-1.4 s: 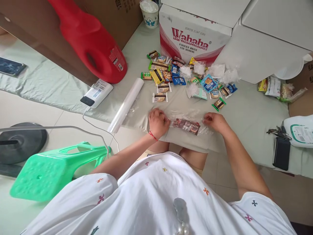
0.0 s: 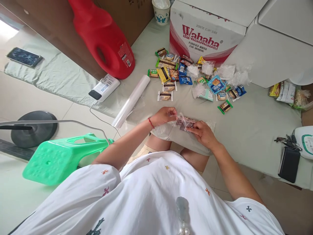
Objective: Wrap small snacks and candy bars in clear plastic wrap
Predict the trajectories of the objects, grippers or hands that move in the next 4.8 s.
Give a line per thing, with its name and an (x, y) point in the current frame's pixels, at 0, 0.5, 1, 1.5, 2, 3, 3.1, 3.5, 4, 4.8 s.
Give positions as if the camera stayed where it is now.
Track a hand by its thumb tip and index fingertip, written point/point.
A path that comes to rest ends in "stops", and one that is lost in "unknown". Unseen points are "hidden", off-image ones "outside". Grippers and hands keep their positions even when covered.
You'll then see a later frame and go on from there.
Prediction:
red-brown snack packet: (186, 123) (187, 123) (187, 124) (187, 124) (187, 124) (191, 126) (192, 126) (186, 123) (194, 126) (190, 127)
clear plastic wrap sheet: (187, 131) (186, 131) (184, 132) (185, 130) (187, 131) (198, 131) (197, 131) (187, 123) (195, 126) (191, 127)
left hand: (179, 119)/(176, 117) (174, 123)/(175, 114) (174, 120)/(173, 115) (169, 116)/(169, 117) (173, 135)/(174, 109) (185, 129)/(193, 122) (186, 129)/(194, 123) (188, 130)/(191, 128) (188, 128)/(194, 124) (183, 133)/(192, 122)
right hand: (192, 129)/(185, 130) (193, 131)/(185, 131) (193, 131)/(185, 130) (193, 131)/(185, 131) (193, 131)/(185, 131) (211, 124)/(217, 120) (205, 126)/(208, 127) (193, 122)/(191, 123) (184, 131)/(187, 120) (182, 143)/(185, 130)

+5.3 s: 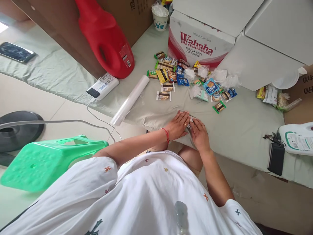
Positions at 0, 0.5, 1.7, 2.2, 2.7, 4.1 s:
red-brown snack packet: (191, 121) (195, 118) (300, 101) (288, 102) stops
clear plastic wrap sheet: hidden hidden hidden hidden (248, 78) (197, 131)
left hand: (187, 131)/(191, 118) (193, 117)/(193, 116) (170, 120)/(169, 119) (164, 114)/(167, 115) (165, 116)/(168, 116) (178, 120)/(177, 125)
right hand: (191, 128)/(187, 121) (194, 123)/(192, 117) (308, 108)/(302, 111) (240, 109)/(239, 109) (253, 82)/(255, 79) (205, 125)/(206, 127)

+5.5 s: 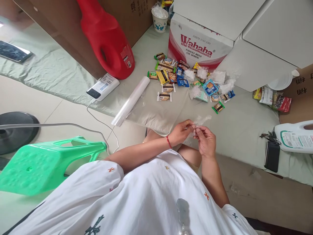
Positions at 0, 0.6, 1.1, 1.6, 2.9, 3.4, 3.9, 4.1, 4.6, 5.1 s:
clear plastic wrap sheet: (200, 123) (194, 124) (189, 119) (187, 131) (202, 117) (216, 121) (209, 130) (210, 127) (200, 128) (194, 129)
left hand: (196, 125)/(192, 128) (176, 109)/(174, 114) (177, 113)/(176, 117) (184, 121)/(181, 124) (192, 133)/(201, 123) (206, 122)/(200, 122) (209, 121)/(203, 122) (201, 113)/(200, 116) (185, 104)/(184, 107) (181, 107)/(181, 111)
right hand: (198, 128)/(197, 127) (216, 134)/(218, 134) (190, 124)/(189, 125) (191, 124)/(190, 123) (213, 120)/(212, 121) (209, 125)/(207, 125) (208, 135)/(205, 135) (212, 140)/(209, 140) (206, 160)/(204, 158) (179, 148)/(179, 140)

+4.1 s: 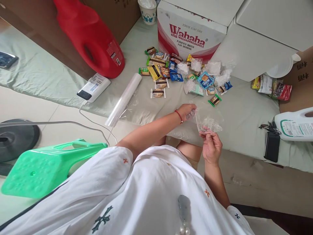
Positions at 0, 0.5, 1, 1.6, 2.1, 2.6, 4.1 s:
clear plastic wrap sheet: (205, 122) (196, 124) (189, 125) (174, 118) (180, 120) (179, 118) (175, 122)
mint green snack packet: (197, 89) (197, 89) (197, 89) (197, 89) (197, 89) (196, 86) (173, 110)
left hand: (196, 108)/(196, 110) (180, 99)/(179, 103) (176, 103)/(176, 107) (169, 97)/(169, 99) (173, 111)/(178, 112) (167, 104)/(168, 97) (156, 107)/(159, 109)
right hand: (208, 135)/(205, 135) (204, 155)/(201, 153) (176, 145)/(175, 137) (172, 120)/(169, 116) (196, 106)/(197, 100) (199, 90)/(200, 87) (189, 113)/(185, 113)

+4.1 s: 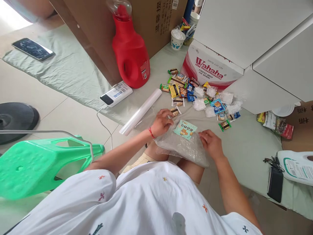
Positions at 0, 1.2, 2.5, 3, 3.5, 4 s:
clear plastic wrap sheet: (185, 141) (184, 141) (193, 138) (182, 133) (185, 133) (190, 137)
mint green snack packet: (185, 129) (183, 135) (188, 134) (188, 133) (186, 133) (191, 139)
left hand: (170, 123)/(173, 125) (177, 138)/(175, 139) (185, 136)/(188, 135) (180, 132)/(185, 128) (187, 144)/(188, 130) (182, 142)/(187, 131)
right hand: (201, 136)/(197, 134) (191, 128)/(190, 127) (200, 133)/(201, 135) (182, 136)/(184, 127) (187, 142)/(187, 132) (192, 140)/(189, 138)

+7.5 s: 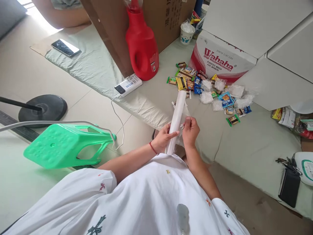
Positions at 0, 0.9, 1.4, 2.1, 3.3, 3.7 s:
roll of plastic wrap: (176, 122) (177, 130) (176, 124) (180, 125) stops
blue and orange snack packets: (190, 86) (190, 86) (190, 86) (190, 86) (195, 79) (210, 124)
yellow snack packet with dark stripe: (181, 84) (181, 84) (181, 84) (181, 84) (187, 82) (197, 95)
left hand: (179, 132)/(175, 129) (185, 125)/(183, 121) (184, 123)/(179, 118) (189, 120)/(180, 115) (189, 118)/(183, 118) (188, 117)/(181, 117)
right hand: (188, 117)/(185, 118) (236, 116)/(233, 119) unknown

